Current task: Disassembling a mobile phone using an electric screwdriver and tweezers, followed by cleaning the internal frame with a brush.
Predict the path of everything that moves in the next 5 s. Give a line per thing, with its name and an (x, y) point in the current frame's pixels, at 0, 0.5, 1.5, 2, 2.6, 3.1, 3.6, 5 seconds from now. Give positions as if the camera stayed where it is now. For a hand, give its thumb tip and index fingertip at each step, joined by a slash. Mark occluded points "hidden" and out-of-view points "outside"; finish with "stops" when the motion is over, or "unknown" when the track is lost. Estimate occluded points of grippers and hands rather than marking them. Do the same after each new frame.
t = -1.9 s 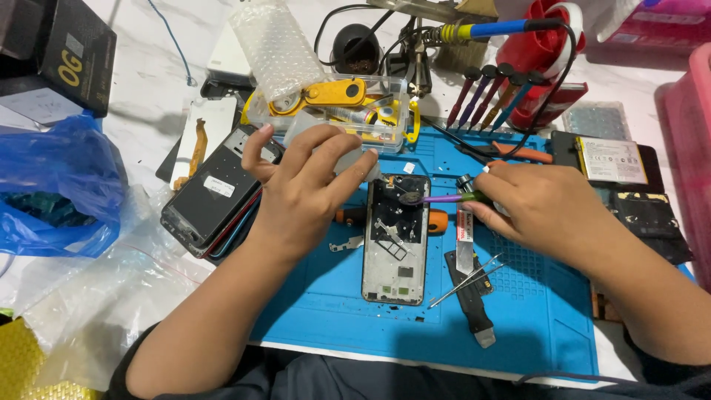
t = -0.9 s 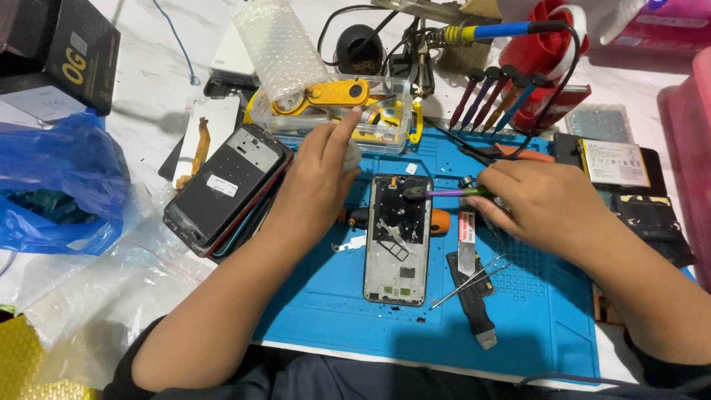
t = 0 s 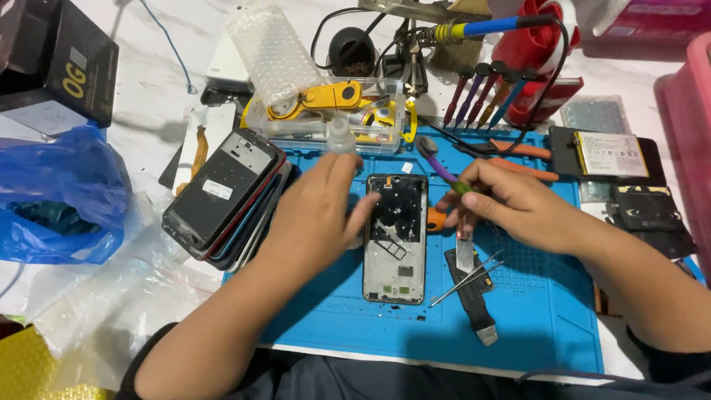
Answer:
black and silver phone frame: (396, 239) (397, 226) (359, 213) (346, 204) (330, 192) (320, 187) (322, 188) (307, 191)
purple and green toothbrush: (459, 188) (467, 192) (449, 194) (449, 209) (449, 218) (444, 233) (450, 225) (402, 266)
left hand: (375, 195)/(358, 172) (397, 203)/(389, 148) (303, 150)/(363, 130) (284, 145)/(339, 122) (261, 137)/(315, 110) (244, 137)/(296, 105) (246, 138)/(300, 105) (226, 161)/(264, 122)
right hand: (465, 197)/(453, 202) (463, 205)/(451, 205) (474, 201)/(437, 189) (483, 217)/(434, 206) (505, 229)/(434, 214) (490, 234)/(427, 233) (477, 218)/(439, 224) (426, 283)/(387, 259)

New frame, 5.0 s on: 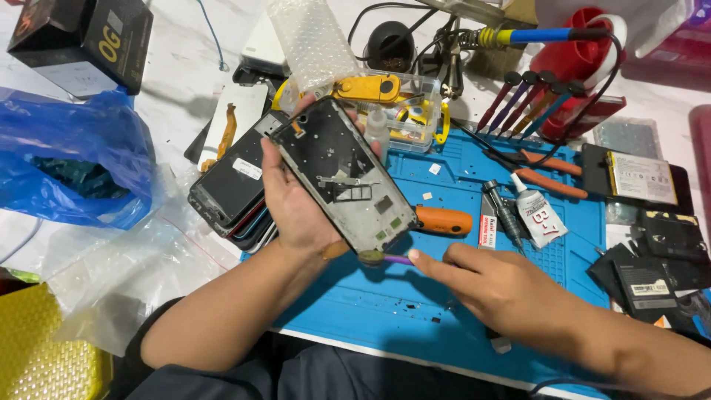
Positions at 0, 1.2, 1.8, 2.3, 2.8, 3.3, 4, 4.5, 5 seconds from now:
black and silver phone frame: (342, 178) (349, 180) (380, 209) (417, 265) (414, 287) (415, 282) (414, 265) (416, 258) (414, 257)
purple and green toothbrush: (428, 263) (432, 264) (451, 267) (452, 272) (461, 263) (474, 248) (501, 198) (502, 192) (505, 190)
left hand: (268, 137)/(311, 102) (277, 142)/(322, 106) (329, 142)/(376, 123) (421, 198)/(470, 201) (433, 220)/(475, 244) (434, 216)/(477, 248) (416, 196)/(467, 227) (415, 190)/(463, 186) (410, 186)/(460, 182)
right hand: (448, 284)/(414, 255) (454, 275)/(416, 253) (482, 267)/(439, 265) (451, 279)/(465, 257) (459, 268)/(465, 246) (475, 252)/(475, 226) (507, 200)/(516, 193) (508, 197)/(506, 192) (512, 197)/(511, 191)

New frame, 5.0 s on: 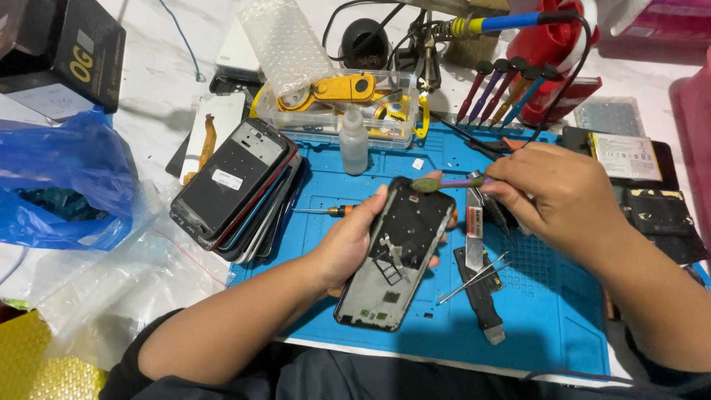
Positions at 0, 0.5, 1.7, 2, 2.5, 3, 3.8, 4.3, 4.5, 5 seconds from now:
black and silver phone frame: (396, 254) (383, 240) (394, 253) (405, 273) (398, 256) (393, 249) (395, 246) (385, 240) (368, 223) (347, 199)
purple and green toothbrush: (480, 181) (496, 172) (489, 178) (472, 194) (478, 187) (479, 181) (430, 243) (417, 270) (410, 286) (452, 246)
left hand: (385, 184)/(437, 176) (363, 167)/(416, 151) (375, 182)/(434, 168) (399, 199)/(453, 233) (390, 186)/(442, 177) (374, 182)/(428, 164) (367, 182)/(417, 156) (340, 186)/(399, 154) (317, 173)/(371, 140) (285, 142)/(338, 110)
right hand: (486, 187)/(486, 182) (508, 177)/(503, 169) (495, 186)/(497, 174) (477, 201)/(478, 186) (480, 196)/(487, 183) (482, 188)/(485, 182) (427, 252)/(434, 249) (411, 280)/(428, 279) (405, 296)/(416, 291) (452, 256)/(462, 250)

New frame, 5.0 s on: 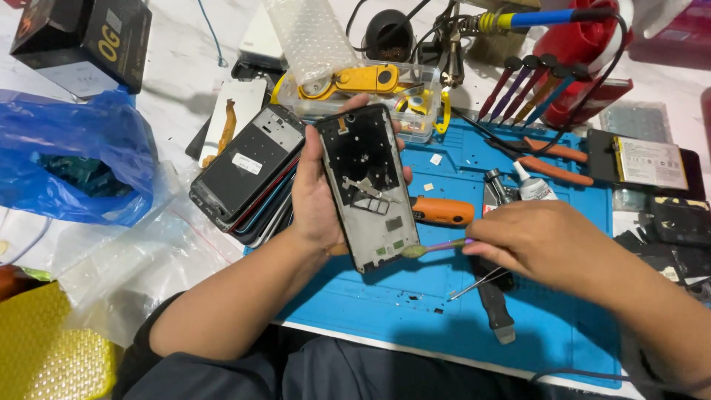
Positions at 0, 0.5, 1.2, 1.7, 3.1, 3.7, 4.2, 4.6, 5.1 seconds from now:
black and silver phone frame: (368, 188) (375, 196) (406, 234) (415, 250) (412, 239) (413, 249) (405, 230) (382, 201) (366, 188)
purple and green toothbrush: (469, 242) (467, 248) (497, 199) (486, 199) (496, 179) (457, 233) (440, 243) (462, 218) (490, 181)
left hand: (310, 127)/(364, 97) (321, 136)/(379, 107) (380, 151)/(441, 150) (396, 167)/(467, 182) (387, 158)/(451, 164) (400, 169)/(471, 187) (372, 154)/(426, 144) (319, 131)/(380, 115) (299, 117)/(361, 101)
right hand: (469, 252)/(479, 247) (467, 261)/(473, 252) (501, 210)/(505, 197) (491, 207)/(494, 200) (502, 188)/(501, 188) (455, 240)/(466, 231) (436, 253)/(456, 246) (457, 225)/(473, 225) (489, 191)/(499, 186)

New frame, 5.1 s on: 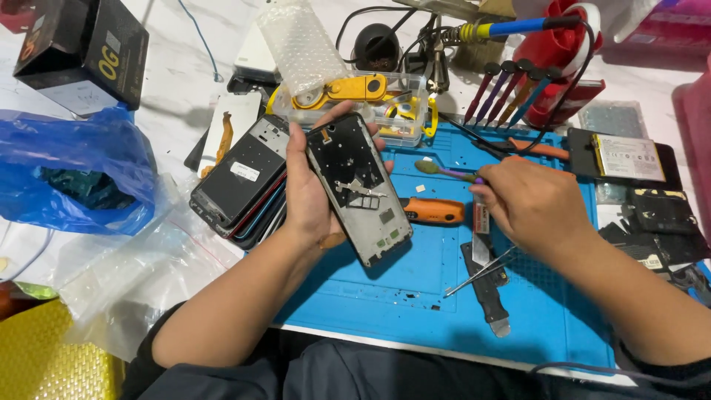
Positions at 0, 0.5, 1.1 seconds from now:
purple and green toothbrush: (475, 179) (452, 205) (433, 228)
left hand: (293, 124)/(351, 107) (276, 135)/(327, 116) (264, 138)/(308, 116)
right hand: (475, 188)/(485, 183) (459, 231)/(465, 194) (453, 221)/(437, 212)

